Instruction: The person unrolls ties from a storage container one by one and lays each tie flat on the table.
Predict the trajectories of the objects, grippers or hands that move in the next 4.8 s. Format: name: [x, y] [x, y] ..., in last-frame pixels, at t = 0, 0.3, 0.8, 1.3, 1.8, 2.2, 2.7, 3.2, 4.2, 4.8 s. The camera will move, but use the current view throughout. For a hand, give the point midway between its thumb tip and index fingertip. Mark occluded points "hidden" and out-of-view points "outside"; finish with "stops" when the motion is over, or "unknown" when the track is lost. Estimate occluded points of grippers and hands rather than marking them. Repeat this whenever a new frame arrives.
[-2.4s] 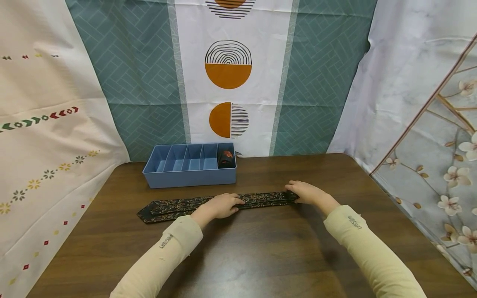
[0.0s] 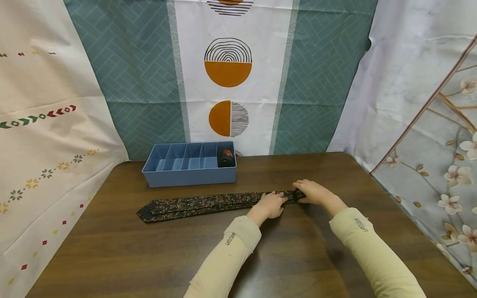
dark paisley patterned tie: [235, 201] [235, 201] [237, 201] [237, 201] [238, 201] [239, 201] [240, 201] [242, 200] [245, 200] [246, 201]
right hand: [295, 198] [297, 197] [302, 195] [306, 194] [308, 193] [310, 193] [313, 196] [315, 196] [323, 193] [325, 195]

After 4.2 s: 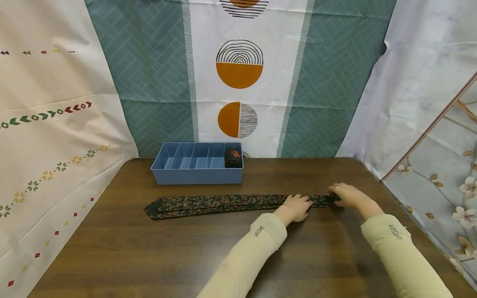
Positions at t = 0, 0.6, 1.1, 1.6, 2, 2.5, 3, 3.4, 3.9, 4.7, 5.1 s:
right hand: [331, 199] [333, 201] [337, 203] [343, 201] [346, 203] [351, 199] [353, 200] [354, 197] [355, 198] [353, 198] [341, 191]

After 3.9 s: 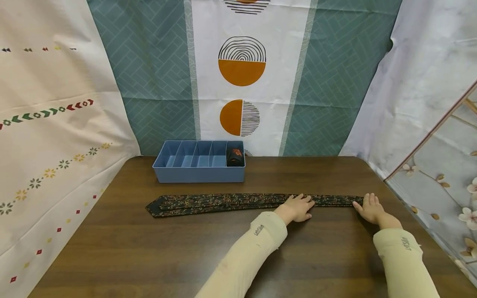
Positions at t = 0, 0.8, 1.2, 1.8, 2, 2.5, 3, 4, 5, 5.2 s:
right hand: [359, 198] [356, 198] [344, 191] [303, 180] [290, 179] [267, 183] [255, 180] [246, 166] [226, 155] [226, 156]

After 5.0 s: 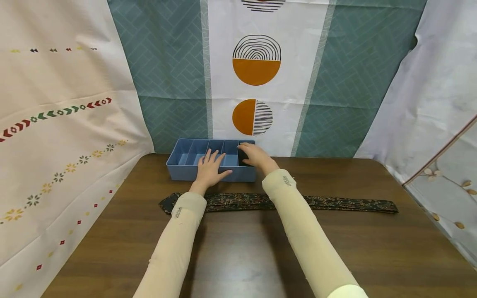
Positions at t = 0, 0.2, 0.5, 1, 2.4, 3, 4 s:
right hand: [238, 154] [238, 156] [241, 158] [241, 160] [244, 158] [244, 158] [248, 154]

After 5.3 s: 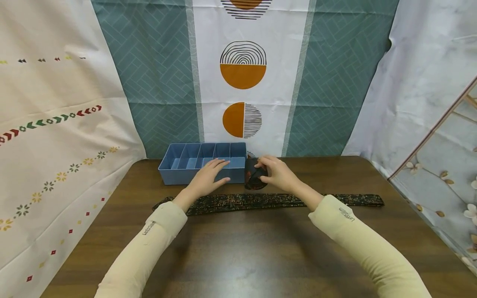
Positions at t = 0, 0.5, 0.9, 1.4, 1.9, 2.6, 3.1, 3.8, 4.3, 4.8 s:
dark tie with orange flowers: [256, 176] [258, 190] [258, 207] [258, 217] [259, 220] stops
left hand: [227, 171] [238, 186] [250, 205] [253, 213] [255, 215] [249, 217] [244, 217] [242, 226] [243, 231] [247, 228]
right hand: [255, 172] [259, 191] [258, 206] [257, 213] [259, 216] [259, 217] [262, 218] [262, 218] [263, 216] [267, 220]

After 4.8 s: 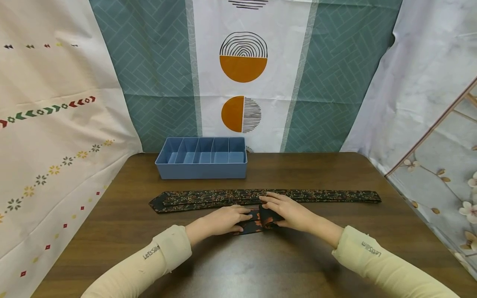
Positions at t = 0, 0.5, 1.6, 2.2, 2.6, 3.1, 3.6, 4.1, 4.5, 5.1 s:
left hand: [246, 225] [245, 224] [234, 227] [227, 228] [242, 227] [253, 230] [253, 228] [249, 228] [246, 228] [242, 229]

